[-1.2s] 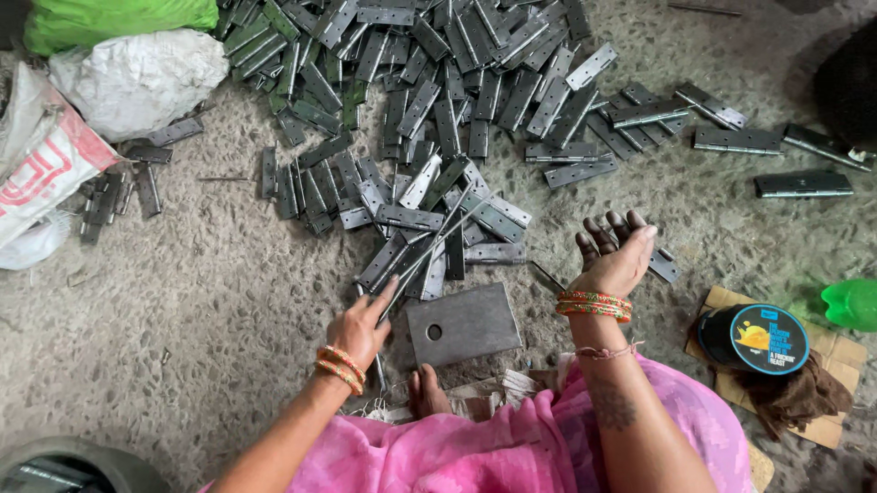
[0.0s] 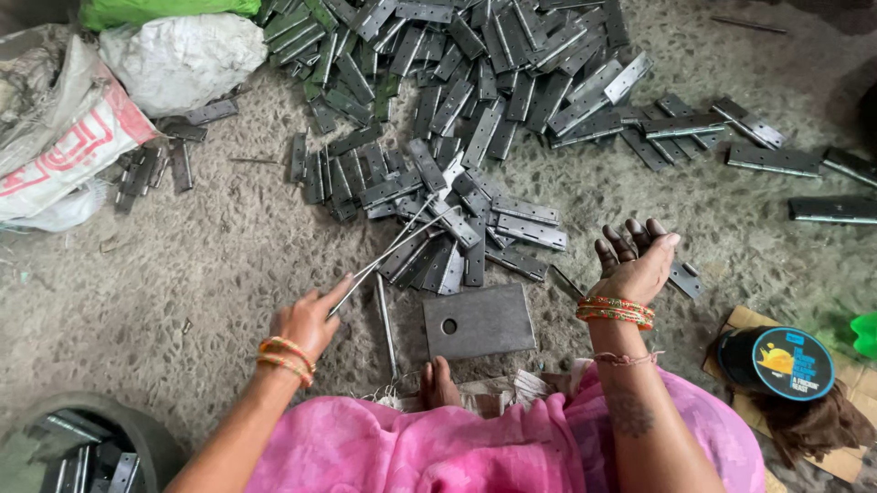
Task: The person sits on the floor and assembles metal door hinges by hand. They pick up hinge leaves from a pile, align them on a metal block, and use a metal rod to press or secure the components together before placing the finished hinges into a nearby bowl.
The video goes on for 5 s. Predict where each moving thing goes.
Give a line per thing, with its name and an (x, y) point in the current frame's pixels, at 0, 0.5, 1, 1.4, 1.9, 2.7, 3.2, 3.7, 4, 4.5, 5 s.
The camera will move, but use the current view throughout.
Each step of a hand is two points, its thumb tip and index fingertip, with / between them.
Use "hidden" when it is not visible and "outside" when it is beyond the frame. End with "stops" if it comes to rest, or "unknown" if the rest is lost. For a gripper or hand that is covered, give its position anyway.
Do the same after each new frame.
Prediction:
pair of long thin metal rods: (391, 253) (435, 102) (474, 56) (443, 189) (440, 201) (462, 264) (528, 229) (401, 269) (377, 176) (407, 127) (464, 255)
open steel door hinge: hidden hidden hidden (520, 126) (545, 206) stops
left hand: (338, 320)/(349, 275) (395, 175)/(398, 136) (456, 122)/(455, 93) (405, 255)/(417, 208) (401, 282)/(401, 231) (407, 342)/(425, 291) (469, 291)/(492, 249) (336, 337)/(358, 287) (348, 249)/(344, 206) (406, 193)/(401, 163) (396, 333)/(418, 278)
right hand: (680, 238)/(653, 225) (656, 239)/(630, 227) (631, 239)/(606, 228) (635, 234)/(611, 224) (640, 231)/(616, 220) (641, 234)/(617, 220) (684, 239)/(657, 219) (682, 238)/(651, 222) (685, 232)/(652, 218) (676, 228)/(644, 214) (677, 227)/(645, 215)

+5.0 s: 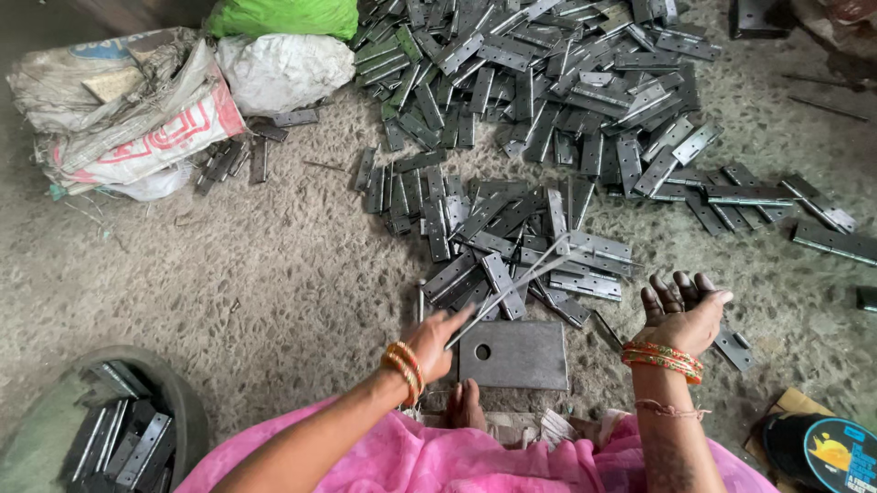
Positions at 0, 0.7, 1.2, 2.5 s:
pair of long thin metal rods: (511, 286) (386, 180) (437, 267) (416, 287)
left hand: (434, 349)/(464, 300) (381, 242)/(373, 206) (408, 338)/(414, 294) (416, 373)/(401, 326)
right hand: (733, 295)/(700, 278) (721, 286)/(688, 271) (725, 291)/(691, 274) (711, 281)/(680, 265)

